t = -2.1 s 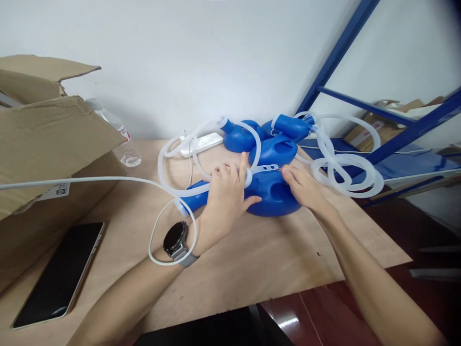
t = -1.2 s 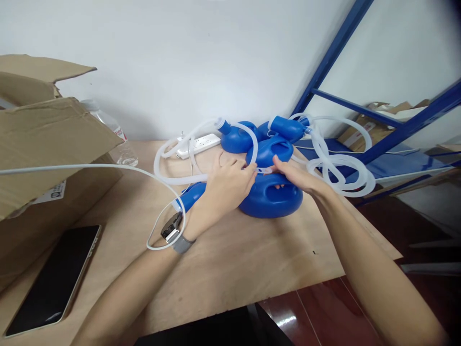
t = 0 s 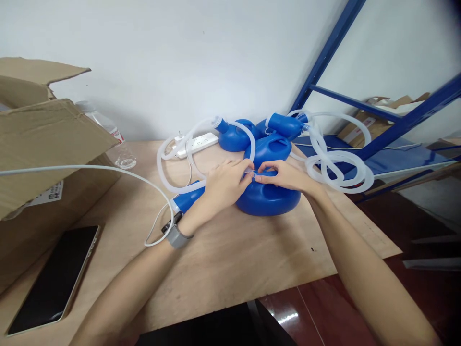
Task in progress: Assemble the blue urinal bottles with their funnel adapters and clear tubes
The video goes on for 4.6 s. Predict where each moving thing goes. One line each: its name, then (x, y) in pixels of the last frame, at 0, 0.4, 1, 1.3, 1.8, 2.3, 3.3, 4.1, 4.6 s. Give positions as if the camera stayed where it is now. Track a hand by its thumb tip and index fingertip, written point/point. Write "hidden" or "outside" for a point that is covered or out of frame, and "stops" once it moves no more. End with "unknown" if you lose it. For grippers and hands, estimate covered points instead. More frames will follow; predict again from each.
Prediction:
blue urinal bottle: (269, 195) (270, 195) (269, 195) (268, 196) (269, 196) (270, 197) (262, 199) (258, 207) (258, 207)
blue funnel adapter: (188, 197) (188, 197) (188, 197) (188, 197) (188, 197) (188, 197) (195, 196) (166, 185) (165, 184)
clear tube with white cap: (163, 180) (163, 179) (163, 180) (163, 181) (163, 180) (163, 180) (155, 173) (154, 167) (152, 173)
left hand: (250, 172)/(253, 171) (247, 174)/(251, 172) (249, 172)/(246, 173) (247, 171)/(246, 172) (251, 173)/(245, 175) (246, 170)/(245, 176) (193, 208)/(187, 189) (168, 196)/(158, 180) (166, 194)/(157, 180)
right hand: (251, 179)/(257, 177) (250, 178)/(258, 177) (251, 176)/(260, 178) (250, 177)/(259, 178) (252, 177)/(259, 177) (249, 178)/(260, 179) (253, 168)/(261, 172) (199, 187)/(199, 178) (199, 199)/(209, 201)

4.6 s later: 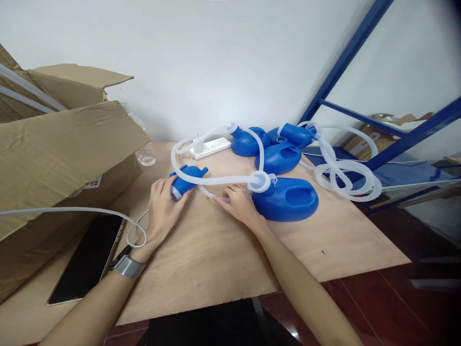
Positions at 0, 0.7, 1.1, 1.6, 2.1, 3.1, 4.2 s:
blue funnel adapter: (187, 181) (186, 182) (181, 183) (188, 190) (194, 197) (191, 202) (194, 201)
left hand: (186, 190)/(179, 176) (183, 191)/(179, 177) (178, 193)/(175, 180) (188, 198)/(185, 188) (190, 190)/(182, 189) (179, 186)/(180, 186) (187, 195)/(183, 197)
right hand: (215, 197)/(223, 200) (213, 200)/(220, 195) (231, 197)/(223, 194) (217, 195)/(225, 194) (211, 202)/(213, 193) (212, 209)/(217, 202) (211, 206)/(211, 202)

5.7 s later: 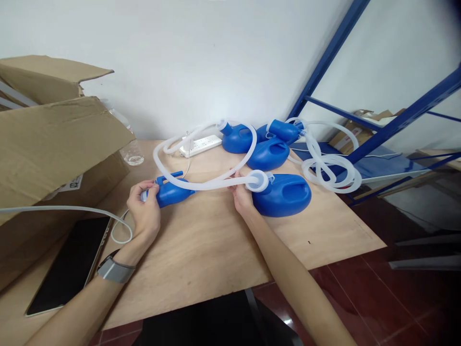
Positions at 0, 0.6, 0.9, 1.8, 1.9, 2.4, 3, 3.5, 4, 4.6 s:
blue funnel adapter: (171, 192) (174, 192) (175, 192) (178, 193) stops
left hand: (156, 185)/(155, 187) (159, 186)/(158, 189) (161, 186)/(161, 188) (163, 187)/(162, 191) (163, 187)/(162, 191) (172, 194)/(166, 193) (174, 194)/(169, 194) (167, 189)/(162, 190) stops
right hand: (234, 169)/(231, 169) (201, 188)/(198, 189) (205, 186)/(204, 186) (203, 191)/(206, 191) (203, 191)/(207, 192) (204, 192)/(208, 192) (205, 191)/(208, 191) (203, 188)/(202, 193) (207, 185)/(212, 196) (205, 185)/(209, 194)

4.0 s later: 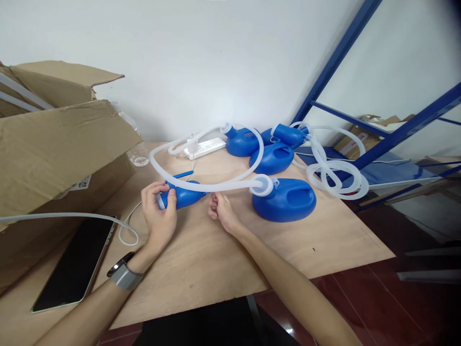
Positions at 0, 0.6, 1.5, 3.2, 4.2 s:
blue funnel adapter: (183, 195) (183, 195) (183, 195) (178, 192) (197, 196)
left hand: (171, 190)/(167, 191) (174, 192)/(168, 191) (173, 191)/(168, 190) (165, 187)/(162, 188) (193, 194)/(190, 190)

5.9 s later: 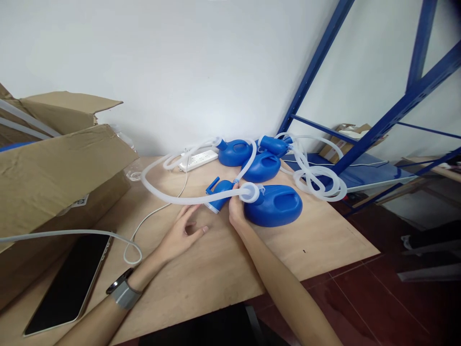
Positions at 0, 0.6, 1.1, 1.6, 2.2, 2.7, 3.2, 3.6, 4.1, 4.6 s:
blue urinal bottle: (273, 206) (273, 206) (273, 206) (268, 210) (285, 199) (274, 205) (247, 189) (222, 180) (221, 172) (270, 173)
blue funnel adapter: (220, 195) (194, 207) (194, 205) (186, 200) (181, 194) (181, 192) (182, 192) (174, 189) (182, 184) (182, 184)
clear tube with white cap: (153, 190) (153, 193) (154, 195) (147, 197) (169, 108) (164, 163) (162, 162) (149, 166) (152, 161) (204, 171)
left hand: (206, 226)/(204, 204) (196, 214)/(183, 192) (193, 211)/(184, 194) (187, 207)/(178, 191) (182, 204)/(169, 190) (183, 204)/(164, 191) (181, 201)/(169, 189) (174, 196)/(160, 180) (177, 201)/(176, 183) (179, 202)/(175, 184)
right hand: (234, 184)/(227, 180) (212, 195)/(227, 182) (263, 216)/(268, 198) (258, 192)/(260, 187) (307, 172)/(297, 178) (271, 180)/(271, 183) (233, 169)/(237, 172) (206, 173)/(211, 163) (219, 165)/(224, 146) (268, 157)/(276, 136)

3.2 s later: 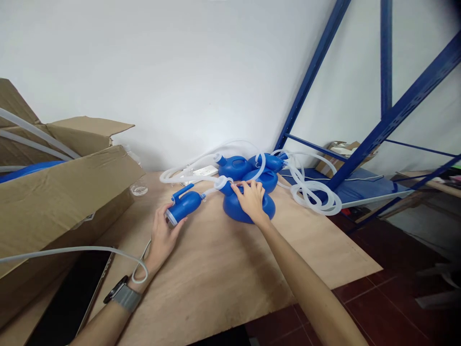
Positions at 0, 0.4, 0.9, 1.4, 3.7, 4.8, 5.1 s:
blue urinal bottle: (246, 204) (223, 196) (221, 188) (266, 188) stops
blue funnel adapter: (184, 207) (177, 204) (184, 199) (183, 200) hidden (196, 186) (196, 186)
clear tube with white cap: (167, 178) (155, 182) (159, 177) (200, 187) stops
blue urinal bottle: (265, 180) (265, 180) (265, 180) (265, 180) (221, 249) (205, 256) (201, 248)
blue funnel adapter: (271, 162) (271, 162) (271, 162) (268, 160) (231, 204) (213, 209) (217, 203)
coiled clear tube: (315, 195) (315, 195) (315, 195) (315, 195) (314, 246) (290, 231) (289, 230)
left hand: (183, 216)/(172, 204) (177, 210)/(164, 195) (179, 216)/(179, 198) (181, 217)/(178, 198) (207, 219)/(216, 209) (193, 192)/(195, 199) (183, 189)/(184, 200)
right hand: (233, 184)/(236, 187) (207, 188)/(212, 178) (220, 180)/(225, 163) (266, 173)/(273, 154) (252, 208)/(241, 194) (242, 206)/(228, 192) (246, 207)/(235, 194)

